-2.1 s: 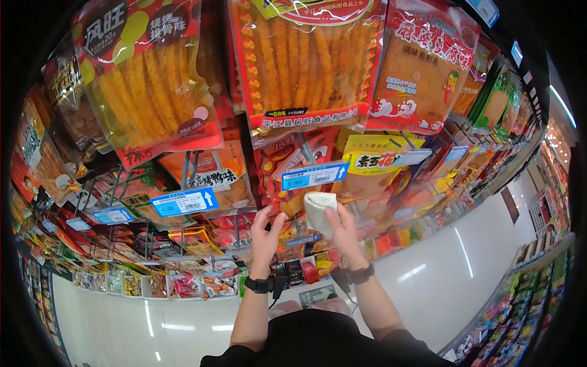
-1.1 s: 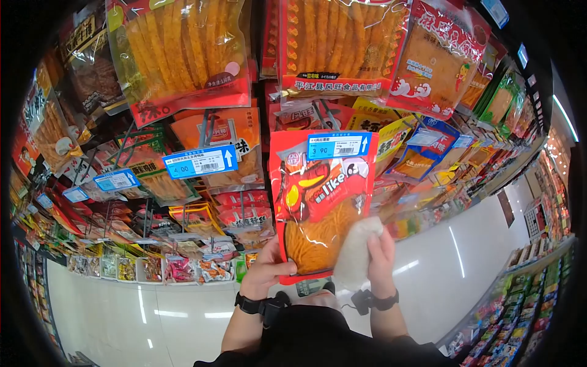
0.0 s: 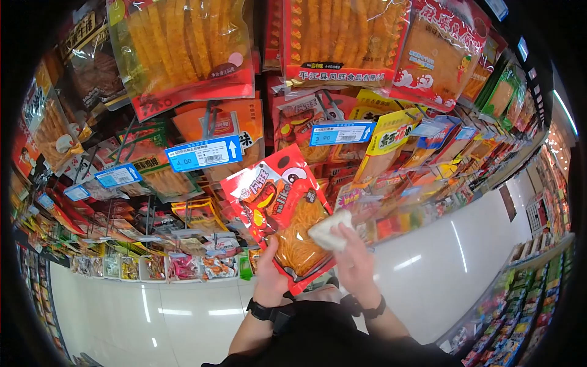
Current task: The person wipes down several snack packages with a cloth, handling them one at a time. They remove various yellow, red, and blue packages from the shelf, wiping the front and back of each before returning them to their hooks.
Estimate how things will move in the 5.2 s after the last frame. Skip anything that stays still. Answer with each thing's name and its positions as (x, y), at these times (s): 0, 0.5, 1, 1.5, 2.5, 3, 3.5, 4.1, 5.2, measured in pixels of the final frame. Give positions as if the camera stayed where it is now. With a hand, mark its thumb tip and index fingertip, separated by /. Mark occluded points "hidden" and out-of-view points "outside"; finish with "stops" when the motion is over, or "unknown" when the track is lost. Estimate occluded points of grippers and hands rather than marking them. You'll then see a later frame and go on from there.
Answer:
white cloth: (330, 231) (326, 231) (323, 232) (303, 251) (337, 217) (334, 216) (332, 229) hidden (340, 239)
red snack packet with cartoon face: (283, 216) (287, 218) (291, 218) (285, 218) (319, 238) (327, 244) (299, 232) (313, 222) (295, 223)
left hand: (269, 233)/(288, 224) (267, 235)/(288, 226) (273, 238)/(293, 229) (263, 233)/(294, 226) (328, 287)/(331, 262) (329, 290)/(333, 268) (309, 281)/(310, 255) (308, 253)/(318, 240) (273, 240)/(306, 230)
right hand: (336, 256)/(329, 243) (333, 254)/(324, 243) (331, 258)/(320, 248) (316, 271)/(302, 267) (343, 239)/(336, 224) (341, 240)/(333, 228) (342, 248)/(333, 237) (338, 262)/(335, 240) (349, 260)/(340, 247)

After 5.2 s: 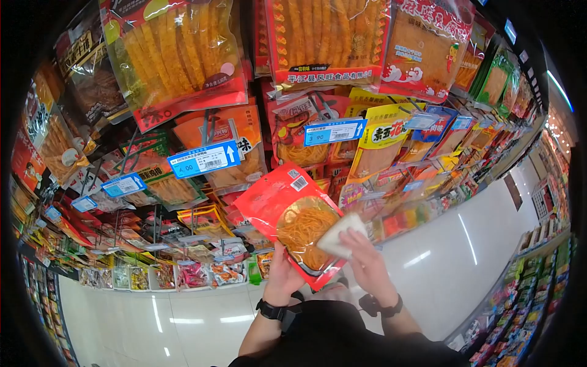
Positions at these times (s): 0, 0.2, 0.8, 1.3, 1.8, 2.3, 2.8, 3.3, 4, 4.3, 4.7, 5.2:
white cloth: (341, 236) (328, 240) (335, 220) (324, 211) (309, 228) (338, 223) (344, 217) (376, 199) (369, 183) (368, 189) (372, 190) (370, 193)
red snack packet with cartoon face: (297, 223) (296, 222) (303, 223) (310, 230) (316, 225) (298, 216) (310, 209) (309, 185) (310, 177) (318, 168) (320, 163) (315, 162)
blue 3.90 price tag: (335, 132) (335, 132) (335, 132) (335, 132) (335, 132) (335, 132) (335, 132) (335, 132) (341, 114) stops
left hand: (276, 240)/(308, 229) (299, 268)/(315, 237) (327, 270)/(325, 248) (330, 275)/(328, 253) (328, 276)/(325, 252) (300, 250)/(308, 231) (322, 235)/(324, 222) (328, 216)/(299, 207) (340, 213)/(307, 207) (338, 206)/(302, 199) (336, 201)/(307, 189) (333, 197)/(299, 190)
right hand: (352, 256)/(342, 243) (340, 260)/(333, 247) (338, 243)/(331, 229) (331, 237)/(322, 228) (326, 246)/(314, 239) (350, 244)/(338, 233) (360, 234)/(349, 221) (390, 196)/(376, 185) (385, 174)/(369, 168) (384, 177)/(371, 174) (388, 182)/(369, 172) (388, 181)/(379, 179)

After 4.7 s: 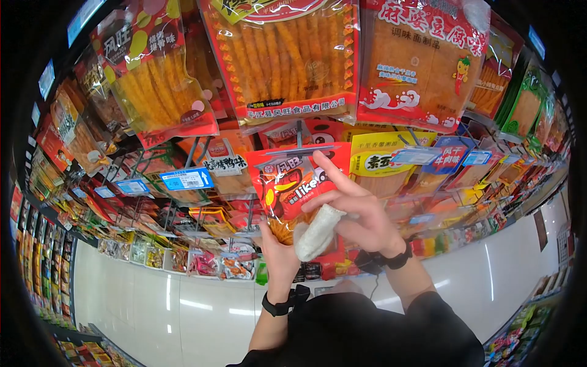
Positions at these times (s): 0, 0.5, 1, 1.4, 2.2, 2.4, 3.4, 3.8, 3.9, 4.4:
white cloth: (318, 232) (318, 235) (315, 231) (291, 234) (250, 205) (245, 212) (258, 293) (205, 299) (195, 302) (187, 278)
red snack packet with cartoon face: (297, 190) (299, 187) (300, 175) stops
orange snack packet: (222, 165) (222, 165) (222, 165) (222, 165) (222, 165) (224, 171) (205, 257) (189, 243) (179, 244) (174, 235)
blue 3.90 price tag: (300, 150) (299, 154) (300, 165) stops
left hand: (307, 230)/(280, 214) (311, 224)/(281, 211) (299, 233)/(264, 217) (265, 234)/(240, 222) (223, 208)/(212, 191) (222, 211)/(217, 202) (205, 277)/(219, 268) (182, 256)/(202, 250) (174, 253)/(195, 247) (173, 251)/(197, 247)
right hand: (342, 226)/(317, 214) (344, 225)/(333, 221) (321, 220)/(309, 211) (294, 232)/(286, 218) (250, 208)/(250, 193) (247, 217)/(248, 201) (264, 291)/(263, 277) (215, 317)/(202, 308) (208, 317)/(192, 309) (195, 297)/(182, 287)

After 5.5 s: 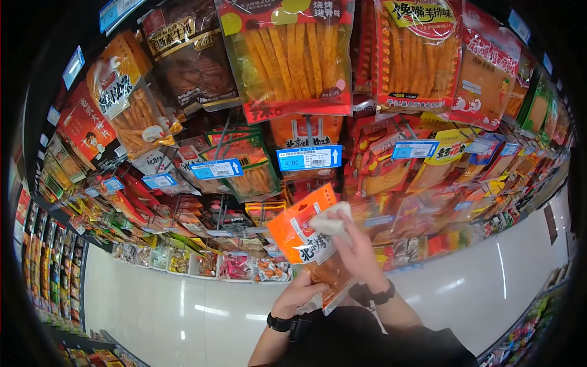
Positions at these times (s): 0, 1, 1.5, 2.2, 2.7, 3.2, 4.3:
white cloth: (331, 220) (324, 237) (326, 246) (360, 229) (346, 246) (327, 245) (338, 206)
orange snack packet: (315, 246) (299, 236) (297, 232) (322, 226) (317, 227) (309, 225) (321, 231)
left hand: (328, 285)/(331, 269) (307, 272)/(316, 255) (271, 245)/(305, 235) (311, 260)/(322, 244) (303, 250)/(314, 241) (280, 243)/(310, 235) (332, 273)/(323, 240)
right hand: (334, 243)/(327, 223) (329, 257)/(321, 239) (335, 263)/(329, 245) (368, 242)/(360, 226) (350, 266)/(343, 253) (335, 266)/(325, 254) (341, 226)/(336, 221)

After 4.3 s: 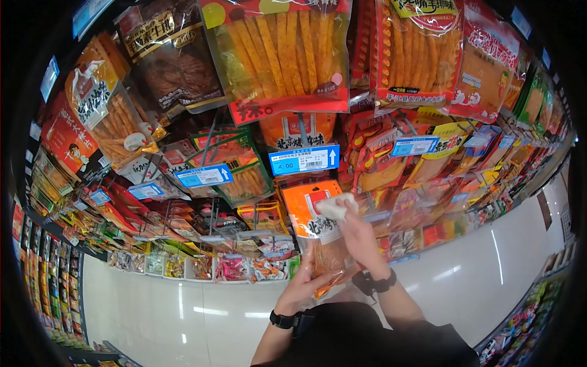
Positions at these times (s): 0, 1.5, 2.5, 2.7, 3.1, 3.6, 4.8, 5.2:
white cloth: (336, 207) (356, 229) (314, 219) (314, 210) (313, 210) (315, 210) (273, 217) (254, 210)
orange snack packet: (318, 234) (317, 227) (295, 196) (301, 199) (305, 191) (308, 185) (306, 167) (306, 167)
blue 4.00 price tag: (305, 161) (305, 161) (307, 159) (308, 146) (311, 143) (309, 145) (304, 160) (304, 160)
left hand: (332, 276)/(321, 242) (319, 247)/(310, 241) (304, 239)/(280, 231) (307, 239)/(280, 232) (312, 230)/(282, 221) (311, 225)/(284, 212) (245, 213)/(217, 200) (231, 212)/(212, 196)
right hand: (339, 227)/(334, 223) (359, 238)/(352, 224) (335, 214)/(317, 183) (337, 205)/(318, 181) (336, 205)/(311, 192) (338, 205)/(311, 193) (279, 216)/(272, 201) (260, 214)/(255, 203)

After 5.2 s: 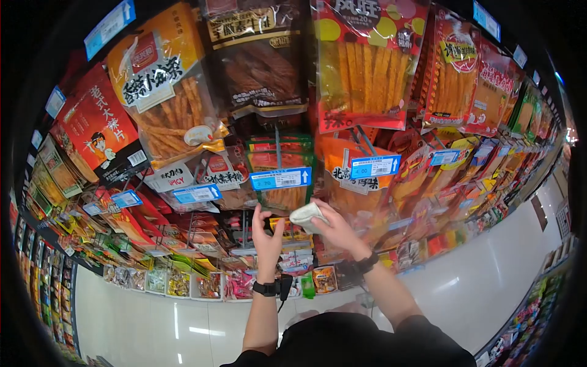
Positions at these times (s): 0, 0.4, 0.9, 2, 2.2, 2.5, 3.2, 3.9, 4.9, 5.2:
white cloth: (307, 217) (299, 223) (308, 256) (359, 317) (350, 346) (363, 303) (270, 276) (283, 259) (270, 256) (308, 243)
green snack packet: (280, 181) (280, 181) (285, 205) (327, 296) (342, 298) (327, 298) (261, 251) (294, 253) (297, 271) (281, 265)
left hand: (281, 221)/(259, 205) (278, 218)/(255, 197) (279, 245)/(274, 224) (317, 305)/(333, 292) (322, 309)/(340, 296) (312, 304)/(332, 289) (247, 262)/(273, 262) (303, 282)/(304, 269) (295, 294)/(298, 279) (288, 285)/(288, 268)
right hand: (314, 220)/(307, 210) (304, 224)/(302, 214) (319, 246)/(310, 237) (367, 332)/(359, 326) (361, 355)/(349, 354) (371, 321)/(362, 315) (281, 294)/(268, 287) (296, 271)/(286, 262) (284, 268)/(274, 258) (318, 253)/(313, 241)

